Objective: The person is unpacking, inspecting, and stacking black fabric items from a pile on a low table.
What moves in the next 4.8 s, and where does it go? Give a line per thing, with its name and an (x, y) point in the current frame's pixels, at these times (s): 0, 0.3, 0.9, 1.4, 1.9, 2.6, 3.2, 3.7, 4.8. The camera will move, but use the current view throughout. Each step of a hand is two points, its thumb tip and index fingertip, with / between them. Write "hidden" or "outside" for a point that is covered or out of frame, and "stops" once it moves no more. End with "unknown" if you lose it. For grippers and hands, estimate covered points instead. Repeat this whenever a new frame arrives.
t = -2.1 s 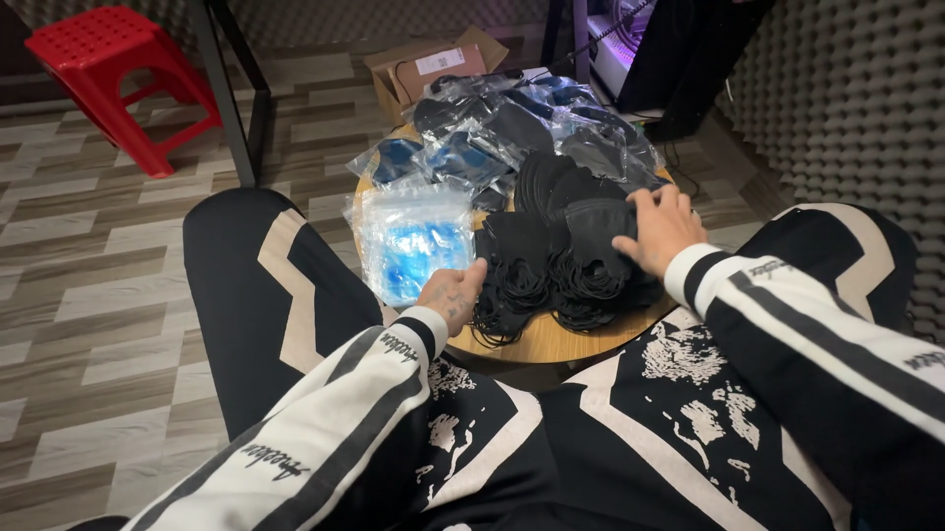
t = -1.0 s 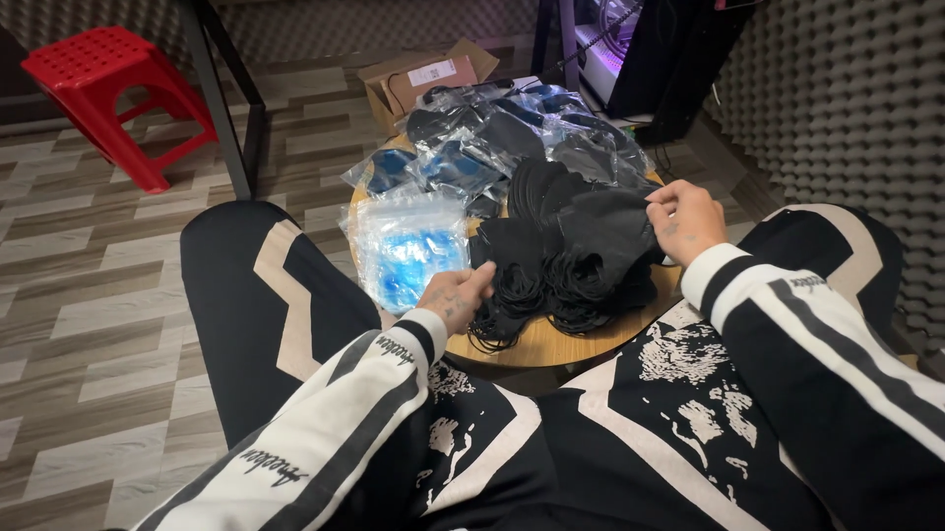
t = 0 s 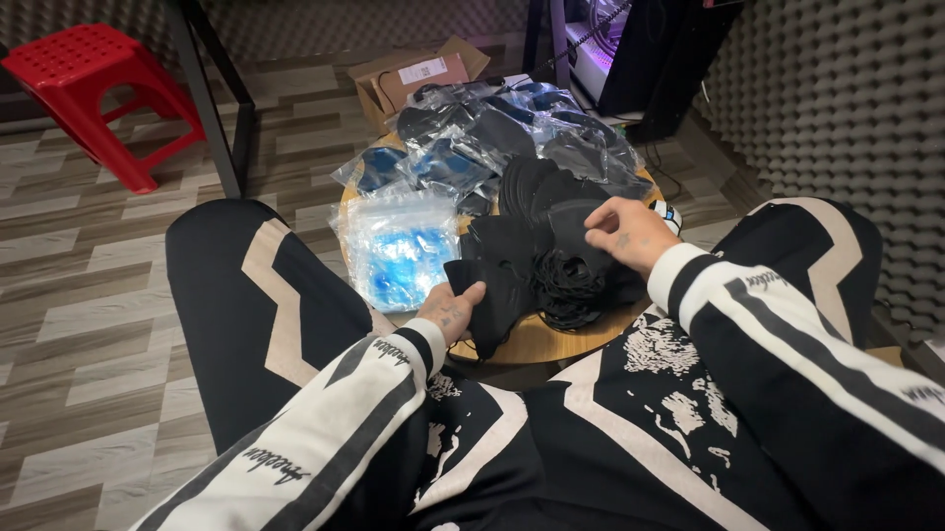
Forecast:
black fabric mask: (493, 292) (494, 293) (499, 286) (494, 285) (476, 269) hidden hidden hidden hidden
black fabric mask: (576, 224) (576, 224) (586, 228) (588, 228) (545, 279) (512, 291) (512, 284) (512, 281) (499, 285)
left hand: (484, 281)/(470, 294) (487, 281)/(472, 294) (493, 271)/(477, 282) (491, 270)/(472, 281) (480, 257)/(471, 270) (479, 242)/(482, 271) (457, 232)/(486, 226) (467, 226)/(493, 225) (484, 271)/(472, 281)
right hand: (589, 240)/(591, 227) (606, 250)/(612, 230) (611, 252)/(633, 214) (625, 213)/(624, 205) (579, 246)/(567, 245) (540, 273)/(547, 268) (540, 260)/(532, 272) (541, 261)/(529, 268) (600, 239)/(606, 226)

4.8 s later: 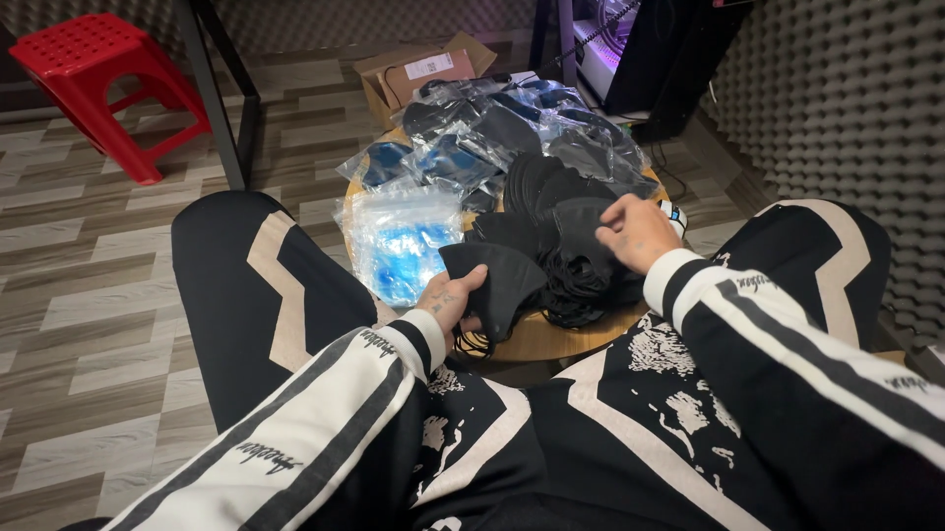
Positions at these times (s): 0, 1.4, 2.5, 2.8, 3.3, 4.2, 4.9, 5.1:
black fabric mask: (582, 223) (602, 218) (509, 280) (509, 284) (503, 277) stops
left hand: (485, 267)/(472, 277) (480, 263)/(467, 275) (499, 255)/(497, 274) (484, 238)/(490, 267) (445, 223)/(486, 219) (482, 263)/(480, 273) stops
right hand: (601, 236)/(607, 223) (646, 205)/(643, 198) (546, 260)/(548, 259) (544, 263)/(547, 257) (543, 260)/(536, 267) (550, 255)/(548, 257) (607, 240)/(623, 208) (609, 248)/(626, 209)

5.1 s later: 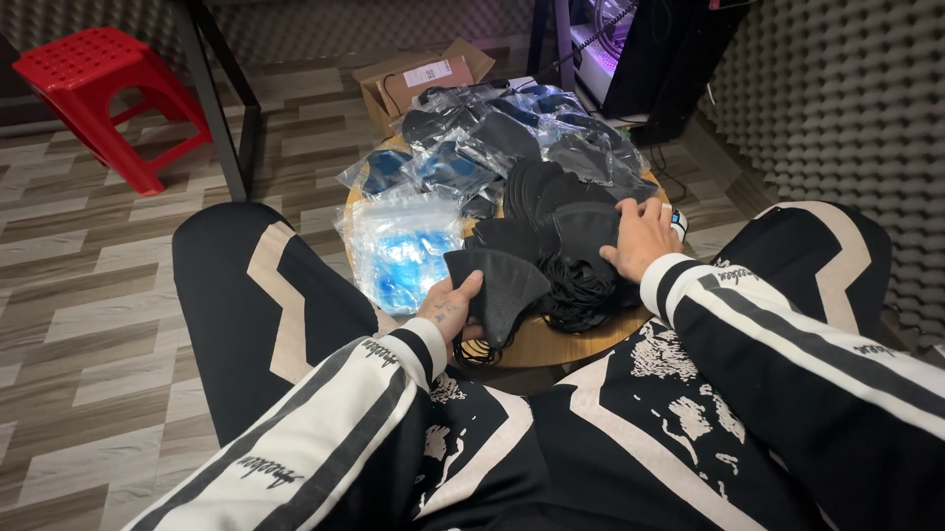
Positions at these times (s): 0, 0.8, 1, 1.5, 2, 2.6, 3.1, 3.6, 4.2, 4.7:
black fabric mask: (585, 229) (594, 232) (597, 232) (502, 280) (505, 284) (502, 291) (499, 285) (494, 281) (484, 274) (479, 268)
white and blue computer mouse: (676, 224) (676, 224) (676, 224) (676, 224) (676, 224) (676, 224) (676, 224) (676, 224) (681, 203) (678, 210)
left hand: (479, 269)/(479, 280) (476, 271)/(474, 280) (475, 264)/(468, 274) (488, 264)/(482, 268) (476, 241)/(488, 263) (484, 249)/(484, 268) (449, 223)/(487, 222) (474, 262)/(473, 275) (476, 270)/(486, 280) (474, 272)/(486, 284)
right hand: (607, 250)/(625, 211) (622, 216)/(622, 208) (627, 213)/(625, 208) (537, 260)/(532, 255) (538, 259)/(539, 256) (532, 264)/(531, 272) (533, 258)/(527, 272) (550, 245)/(551, 246) (667, 205)/(711, 194) (665, 222)/(696, 199)

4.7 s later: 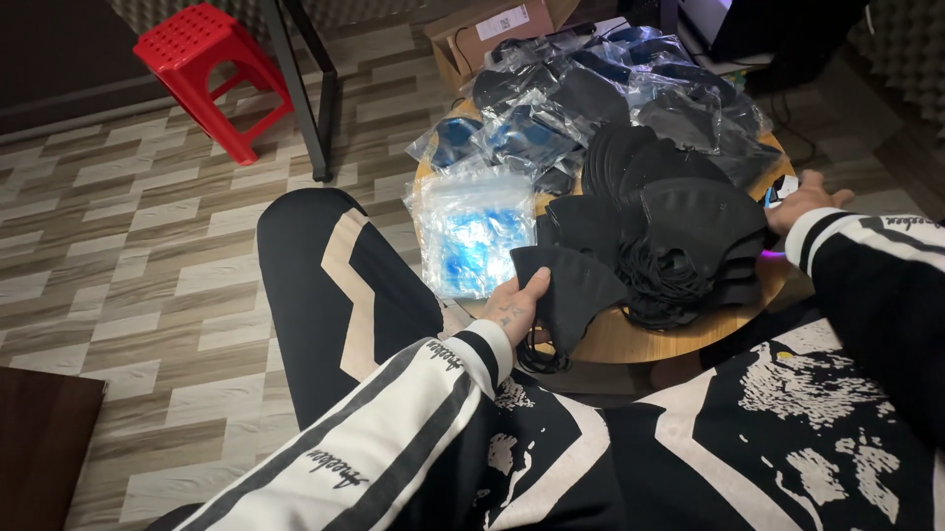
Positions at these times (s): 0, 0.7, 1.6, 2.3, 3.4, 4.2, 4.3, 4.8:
black fabric mask: (698, 218) (698, 218) (698, 218) (698, 218) (685, 229) (578, 309) (580, 309) (589, 311)
white and blue computer mouse: (783, 201) (766, 216) (764, 218) (781, 249) stops
left hand: (542, 271)/(553, 282) (533, 277)/(543, 289) (531, 280)/(540, 290) (532, 275)/(541, 285) (539, 263)/(532, 274) (554, 266)/(546, 269) (562, 268)/(552, 271) (563, 264)/(561, 278)
right hand: (761, 212)/(803, 185) (747, 227)/(779, 204) (746, 229)/(781, 192) (755, 198)/(793, 178) (735, 202)/(732, 192) (627, 282)/(614, 272) (624, 279)/(620, 267) (622, 274)/(628, 269)

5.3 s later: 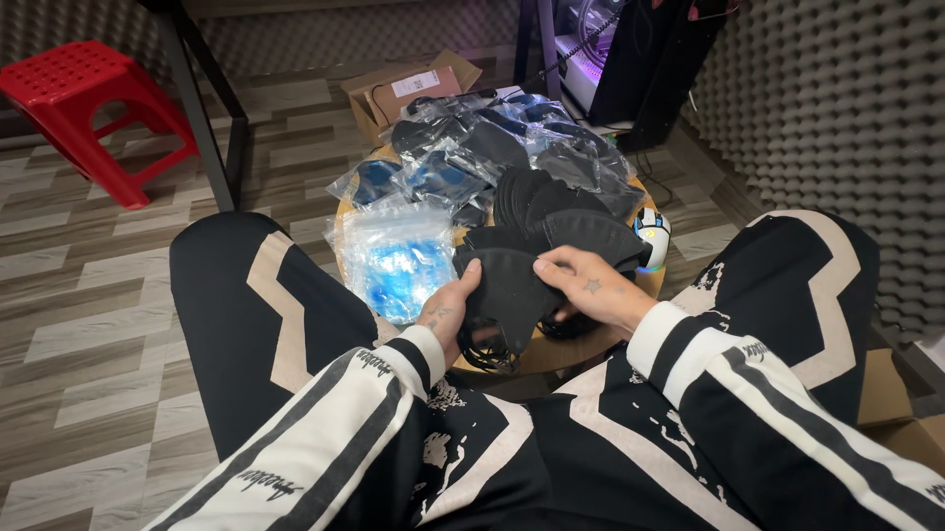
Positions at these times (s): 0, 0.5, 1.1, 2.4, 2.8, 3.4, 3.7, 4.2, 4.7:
black fabric mask: (594, 233) (594, 233) (594, 233) (594, 233) (581, 238) (593, 235) (516, 300) (513, 303) (507, 304)
left hand: (482, 251)/(482, 278) (453, 235)/(490, 230) (480, 272)/(477, 289) (479, 277)/(475, 292) (481, 278)/(476, 293) (467, 267)/(459, 282) (480, 263)/(472, 276) (481, 259)/(489, 279) (477, 255)/(475, 279)
right hand: (535, 265)/(536, 267) (538, 265)/(528, 282) (551, 266)/(553, 266) (605, 254)/(621, 217) (616, 244)/(630, 220) (625, 211)/(622, 207) (548, 261)/(535, 266) (539, 284)/(543, 277) (536, 277)/(536, 282)

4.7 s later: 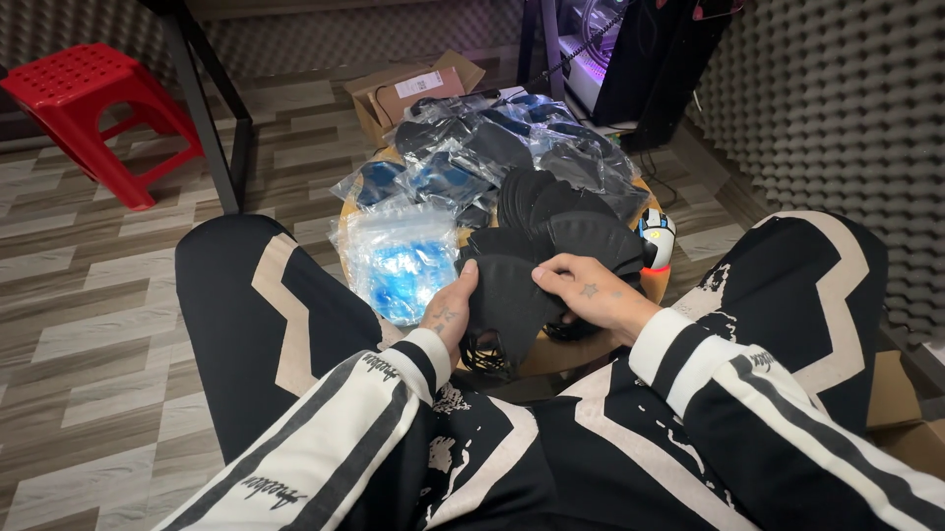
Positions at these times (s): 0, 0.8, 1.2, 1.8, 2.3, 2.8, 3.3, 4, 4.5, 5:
black fabric mask: (594, 235) (594, 235) (594, 235) (594, 235) (575, 235) (587, 244) (506, 295) (511, 295) (510, 286) (504, 289)
left hand: (478, 251)/(476, 275) (457, 238)/(487, 239) (495, 259)/(493, 275) (486, 271)/(475, 285) (484, 273)/(475, 285) (482, 269)/(471, 281) (486, 260)/(481, 270) (489, 249)/(485, 274) (459, 232)/(490, 225) (458, 228)/(491, 229)
right hand: (537, 274)/(537, 279) (535, 264)/(527, 285) (535, 266)/(530, 278) (583, 271)/(588, 254) (593, 256)/(597, 246) (624, 224)/(622, 214) (531, 269)/(526, 263) (534, 267)/(536, 265) (538, 260)/(528, 277) (533, 250)/(530, 276)

